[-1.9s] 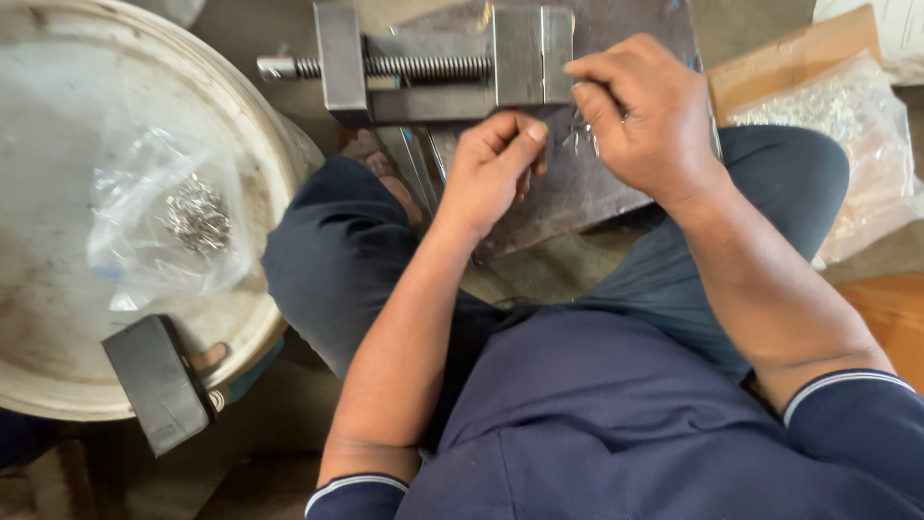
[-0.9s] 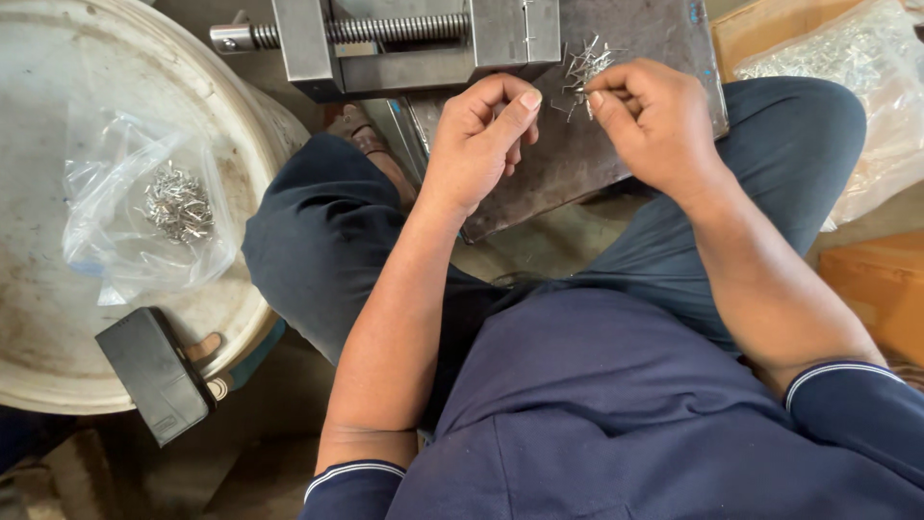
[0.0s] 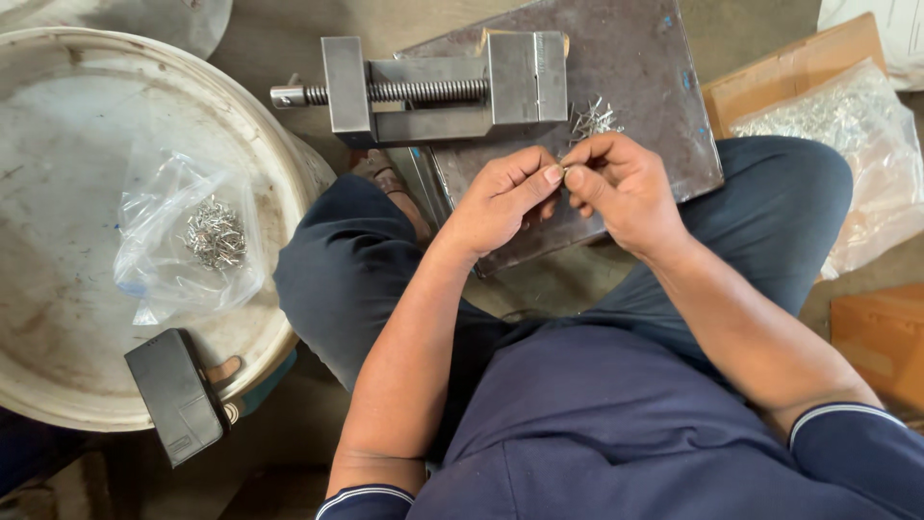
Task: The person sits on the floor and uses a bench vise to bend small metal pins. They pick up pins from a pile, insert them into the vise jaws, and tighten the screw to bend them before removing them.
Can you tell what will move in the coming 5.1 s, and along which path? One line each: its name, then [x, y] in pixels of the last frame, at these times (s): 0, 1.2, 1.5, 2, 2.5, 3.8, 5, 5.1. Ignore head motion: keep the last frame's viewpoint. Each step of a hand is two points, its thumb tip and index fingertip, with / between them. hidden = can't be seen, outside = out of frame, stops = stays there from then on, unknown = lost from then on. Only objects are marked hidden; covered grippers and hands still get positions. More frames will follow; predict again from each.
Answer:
small metal pin: hidden hidden [554, 171] [572, 141] [565, 164] hidden hidden hidden
left hand: [557, 170]/[552, 193] [534, 150]/[534, 167] [531, 150]/[532, 167] [566, 181]/[555, 176] [559, 173]/[556, 181] [541, 160]/[533, 169] [600, 165]/[592, 172] [592, 167]/[589, 183]
right hand: [572, 173]/[572, 160] [566, 182]/[562, 163] [565, 176]/[565, 161] [582, 143]/[583, 139] [576, 160]/[580, 154] [632, 148]/[631, 134] [614, 165]/[608, 162] [606, 171]/[609, 165]

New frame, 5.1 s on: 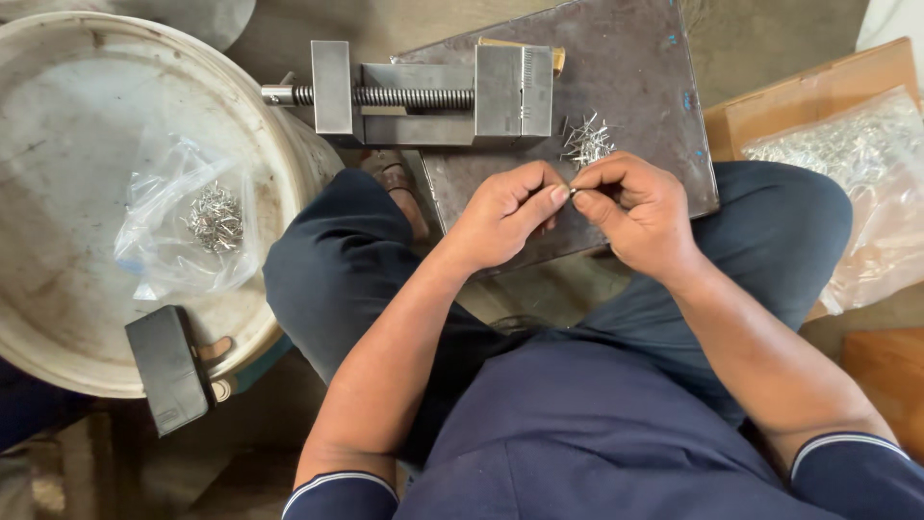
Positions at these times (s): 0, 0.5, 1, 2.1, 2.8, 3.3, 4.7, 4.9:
small metal pin: [572, 191] [528, 105] [522, 101] hidden hidden hidden hidden hidden
small metal pin: hidden hidden hidden hidden [580, 178] [570, 172] [535, 105] hidden
left hand: [564, 189]/[562, 203] [540, 183]/[520, 192] [542, 184]/[518, 192] [559, 179]/[550, 180] [583, 196]/[578, 174] [561, 182]/[566, 182] [539, 166]/[552, 172] [534, 163]/[548, 169]
right hand: [578, 194]/[581, 187] [542, 98]/[550, 98] [534, 97]/[536, 92] [604, 172]/[614, 167] [600, 166]/[600, 164] [589, 168]/[587, 168] [549, 104]/[549, 96] [570, 110]/[564, 87]

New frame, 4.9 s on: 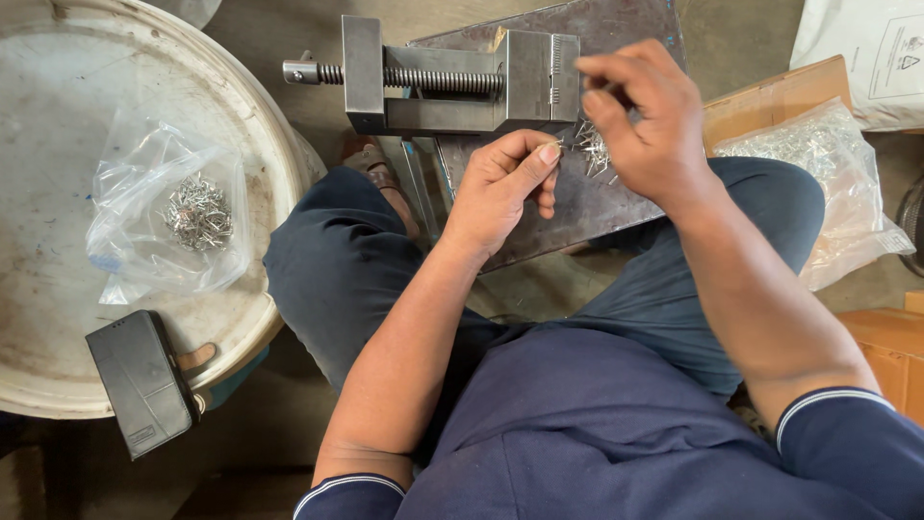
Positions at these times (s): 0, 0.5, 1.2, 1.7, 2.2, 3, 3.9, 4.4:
small metal pin: [560, 143] [566, 156] [558, 146] [568, 152] [560, 109] hidden hidden hidden
small metal pin: hidden hidden hidden hidden hidden [611, 187] [577, 126] [555, 110]
right hand: [590, 96]/[587, 72] [587, 138]/[587, 137] [583, 122]/[583, 107] [577, 151]/[582, 144] [568, 108]/[581, 107] [610, 195]/[617, 182] [581, 126]/[593, 121] [563, 111]/[575, 109]

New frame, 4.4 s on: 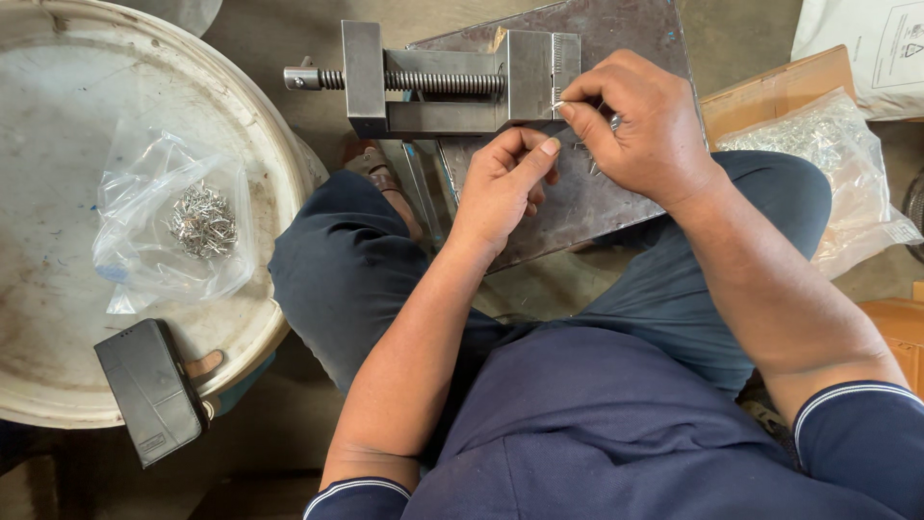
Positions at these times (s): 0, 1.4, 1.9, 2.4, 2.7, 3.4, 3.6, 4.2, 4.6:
small metal pin: hidden [604, 154] [582, 165] [578, 169] [581, 163] [557, 117] hidden hidden hidden
small metal pin: hidden hidden hidden hidden hidden hidden hidden [582, 174] [570, 149]
left hand: [551, 144]/[552, 157] [578, 181]/[572, 156] [581, 172]/[577, 157] [566, 162]/[569, 179] [563, 160]/[567, 181] [542, 143]/[550, 162] [548, 146]/[557, 167] [569, 166]/[570, 192] [561, 155]/[558, 181]
right hand: [565, 107]/[577, 104] [620, 146]/[619, 141] [598, 162]/[591, 167] [599, 171]/[597, 140] [588, 164]/[593, 158] [565, 120]/[566, 110] [592, 121]/[586, 101] [592, 174]/[584, 169] [585, 141]/[589, 138]

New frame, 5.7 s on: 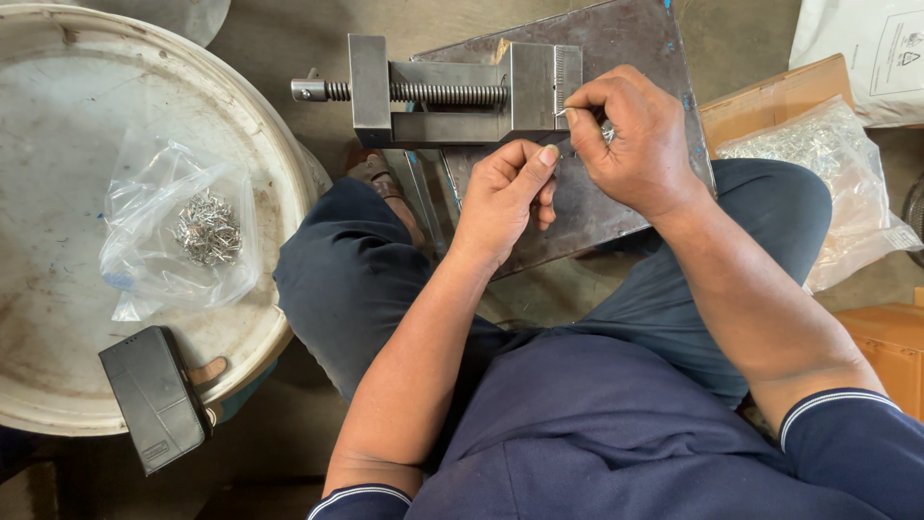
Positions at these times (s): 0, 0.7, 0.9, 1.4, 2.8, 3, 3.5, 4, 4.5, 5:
small metal pin: hidden [565, 156] [568, 164] [561, 118] hidden hidden hidden hidden hidden hidden
small metal pin: hidden hidden hidden hidden [610, 163] [610, 168] [602, 182] [566, 171] [564, 119] [562, 116]
left hand: [550, 150]/[550, 175] [553, 152]/[557, 172] [562, 165]/[565, 183] [530, 142]/[533, 168] [535, 149]/[535, 163] [541, 156]/[539, 167] [575, 187]/[570, 166] [554, 164]/[554, 190] [531, 143]/[538, 163] [541, 146]/[544, 161]
right hand: [571, 108]/[578, 103] [580, 157]/[578, 153] [578, 170]/[574, 161] [573, 121]/[581, 120] [623, 154]/[627, 144] [616, 174]/[620, 163] [619, 180]/[615, 184] [571, 178]/[575, 166] [578, 115]/[589, 116] [574, 112]/[583, 114]

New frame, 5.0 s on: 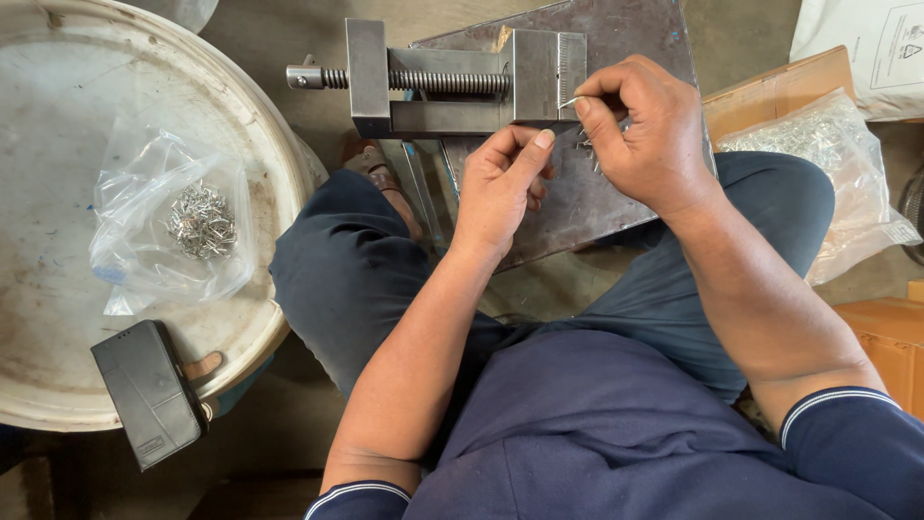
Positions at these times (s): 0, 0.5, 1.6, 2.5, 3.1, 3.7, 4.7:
left hand: [546, 134]/[549, 149] [546, 136]/[550, 151] [563, 150]/[557, 160] [614, 180]/[597, 146] [598, 163]/[594, 157] [578, 161]/[583, 186] [565, 155]/[572, 181]
right hand: [582, 99]/[591, 100] [583, 101]/[589, 96] [627, 152]/[633, 142] [627, 146]/[624, 154] [605, 157]/[606, 164] [597, 172]/[600, 159] [627, 144]/[624, 136]

